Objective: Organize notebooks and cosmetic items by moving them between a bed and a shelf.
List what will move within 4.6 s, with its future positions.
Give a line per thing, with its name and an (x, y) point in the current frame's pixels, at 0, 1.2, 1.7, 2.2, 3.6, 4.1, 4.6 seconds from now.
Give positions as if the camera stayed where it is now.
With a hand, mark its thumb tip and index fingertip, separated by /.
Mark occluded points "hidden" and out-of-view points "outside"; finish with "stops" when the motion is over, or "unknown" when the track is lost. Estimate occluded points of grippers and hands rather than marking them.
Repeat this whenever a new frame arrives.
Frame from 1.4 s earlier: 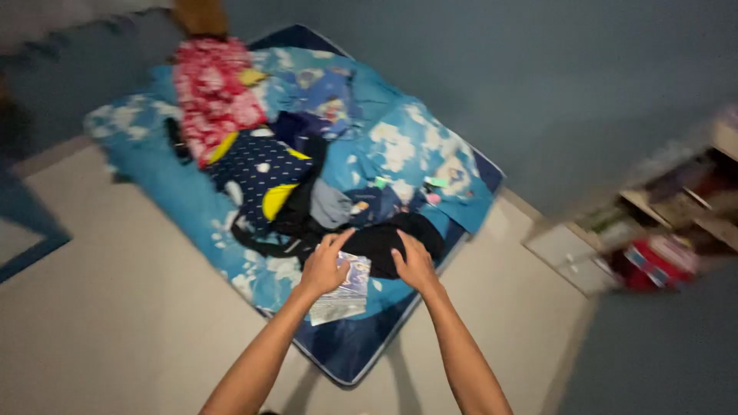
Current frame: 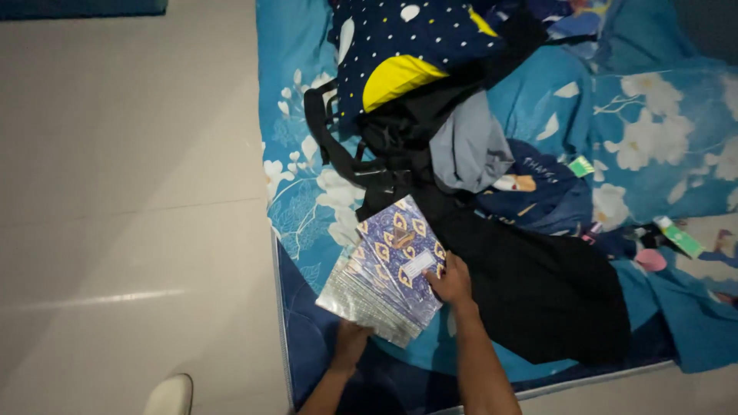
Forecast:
purple batik notebooks (first bunch): (402, 251) (385, 268) (448, 222) hidden hidden hidden hidden
left hand: (374, 327)/(369, 307) (368, 295)/(352, 269) (367, 241)/(368, 223) unknown
right hand: (425, 271)/(449, 250) (395, 307)/(398, 287) (450, 299)/(459, 257) unknown

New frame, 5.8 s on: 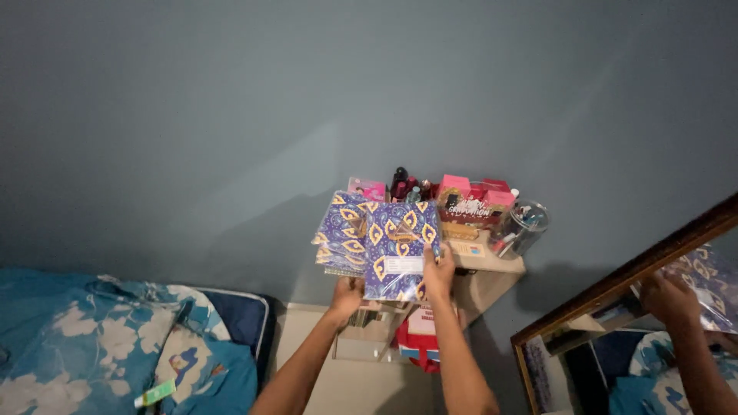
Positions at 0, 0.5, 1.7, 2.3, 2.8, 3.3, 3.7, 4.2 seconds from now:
purple batik notebooks (first bunch): (401, 250) (405, 256) (392, 328) (384, 328) (379, 293) (375, 304) hidden hidden
purple batik notebooks (second bunch): (345, 228) (354, 227) (383, 246) stops
left hand: (367, 277)/(369, 277) (378, 285)/(380, 285) (367, 316)/(370, 307) (370, 269)/(371, 277) (383, 283)/(386, 294) (387, 319)/(369, 285) (364, 288)/(361, 282) (358, 290)/(361, 278)
right hand: (427, 246)/(429, 245) (432, 255)/(435, 250) (392, 364)/(401, 348) (391, 359)/(397, 340) (377, 311)/(381, 293) (365, 282)/(375, 269) (379, 275)/(387, 264) (381, 275)/(384, 265)

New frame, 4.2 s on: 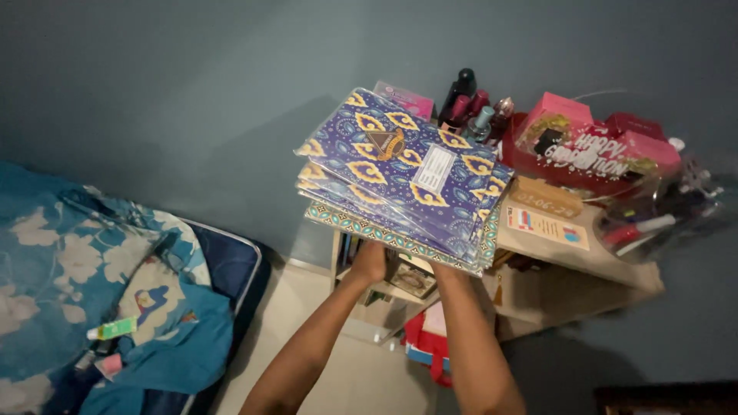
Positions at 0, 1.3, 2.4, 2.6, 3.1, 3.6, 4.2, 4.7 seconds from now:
purple batik notebooks (second bunch): (406, 161) (453, 182) (539, 142) (528, 173) (490, 320) (447, 361) (420, 296) (412, 260)
left hand: (385, 251)/(393, 236) (384, 268)/(387, 263) (430, 212)/(422, 184) (462, 179)/(429, 107) (433, 299)/(447, 242) (418, 264)/(413, 237) (416, 207)/(430, 201) (407, 232)/(416, 246)
right hand: (424, 239)/(431, 224) (458, 248)/(461, 206) (557, 213)/(614, 182) (524, 244)/(573, 207) (429, 338)/(443, 314) (414, 345)/(432, 335) (407, 284)/(411, 279) (401, 272)/(400, 259)

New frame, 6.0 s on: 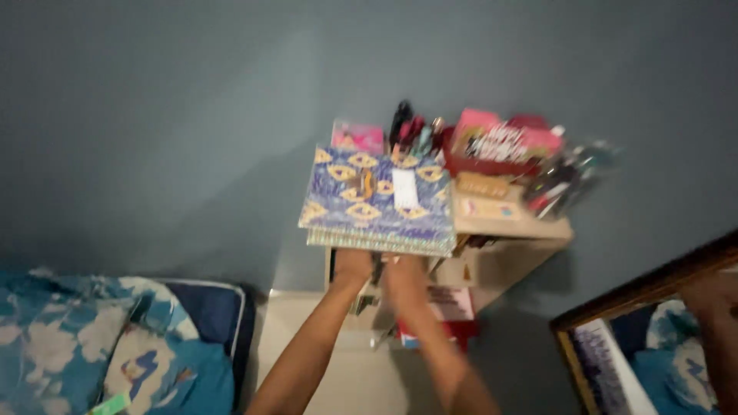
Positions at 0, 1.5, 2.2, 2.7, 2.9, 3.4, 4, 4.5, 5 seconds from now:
purple batik notebooks (third bunch): (378, 194) (475, 268) (427, 315) (412, 296) (400, 279) (392, 249) hidden hidden hidden
left hand: (370, 246)/(365, 234) (420, 254)/(419, 219) (395, 243)/(375, 214) (384, 210)/(391, 212) (384, 207)/(392, 206) (394, 246)/(387, 236) (380, 271)/(376, 263) (382, 278)/(382, 268) (365, 303)/(373, 291)
right hand: (392, 261)/(391, 247) (450, 299)/(452, 280) (409, 355)/(413, 346) (394, 294)/(404, 283) (387, 276)/(396, 268) (390, 263)/(393, 263) (410, 242)/(414, 232) (385, 292)/(380, 280) (397, 247)/(396, 214)

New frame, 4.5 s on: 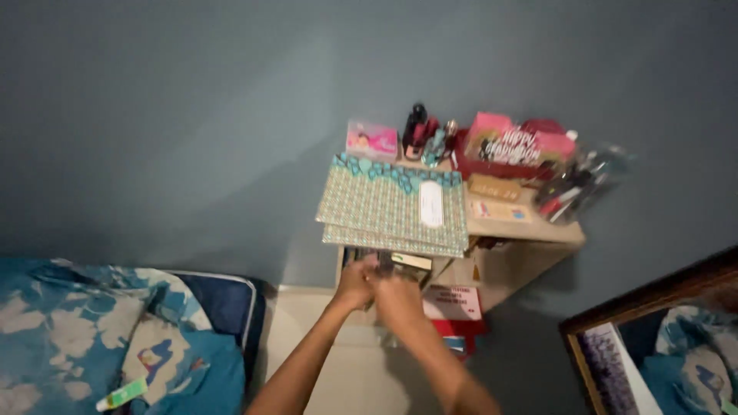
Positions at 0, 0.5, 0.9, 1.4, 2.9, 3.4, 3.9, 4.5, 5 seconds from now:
green patterned notebooks (first bunch): (394, 204) (394, 204) (413, 215) (422, 226) (415, 395) (423, 332) (456, 383) (438, 359) (437, 354)
left hand: (379, 276)/(380, 265) (356, 303)/(365, 291) (343, 306)/(354, 295) (342, 312)/(352, 297) (310, 211)/(397, 209) (316, 218)/(384, 214) (439, 352)/(438, 307) (406, 275)/(391, 243) (410, 268)/(405, 244)
right hand: (382, 291)/(376, 278) (392, 244)/(392, 209) (401, 246)/(398, 215) (412, 246)/(408, 221) (456, 285)/(447, 271) (451, 286)/(451, 261) (416, 358)/(425, 335) (414, 370)/(429, 358) (413, 353)/(421, 345)

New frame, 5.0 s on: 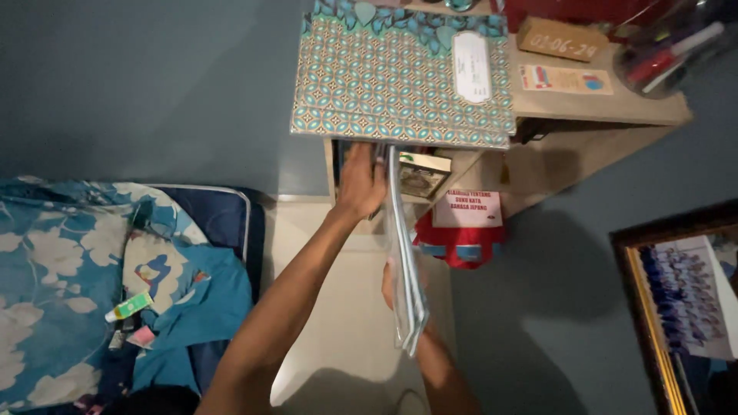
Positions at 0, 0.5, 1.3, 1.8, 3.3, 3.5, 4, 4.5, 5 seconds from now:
green patterned notebooks (first bunch): (404, 254) (377, 232) (431, 236) (426, 238) (395, 211) (385, 197) hidden hidden hidden
left hand: (380, 166)/(373, 137) (360, 131)/(384, 135) (389, 155)/(385, 123) (384, 173)/(367, 132) (374, 139)/(381, 141) (370, 152)/(382, 161) (395, 162)/(386, 166) (378, 178)/(374, 179) (366, 189)/(365, 172)
right hand: (388, 262)/(396, 253) (377, 224)/(382, 206) (399, 240)/(417, 233) (397, 243)/(427, 232) (378, 211)/(382, 210) (376, 206)/(377, 207) (376, 179)/(380, 179) (370, 191)/(378, 189) (383, 150)/(395, 108)

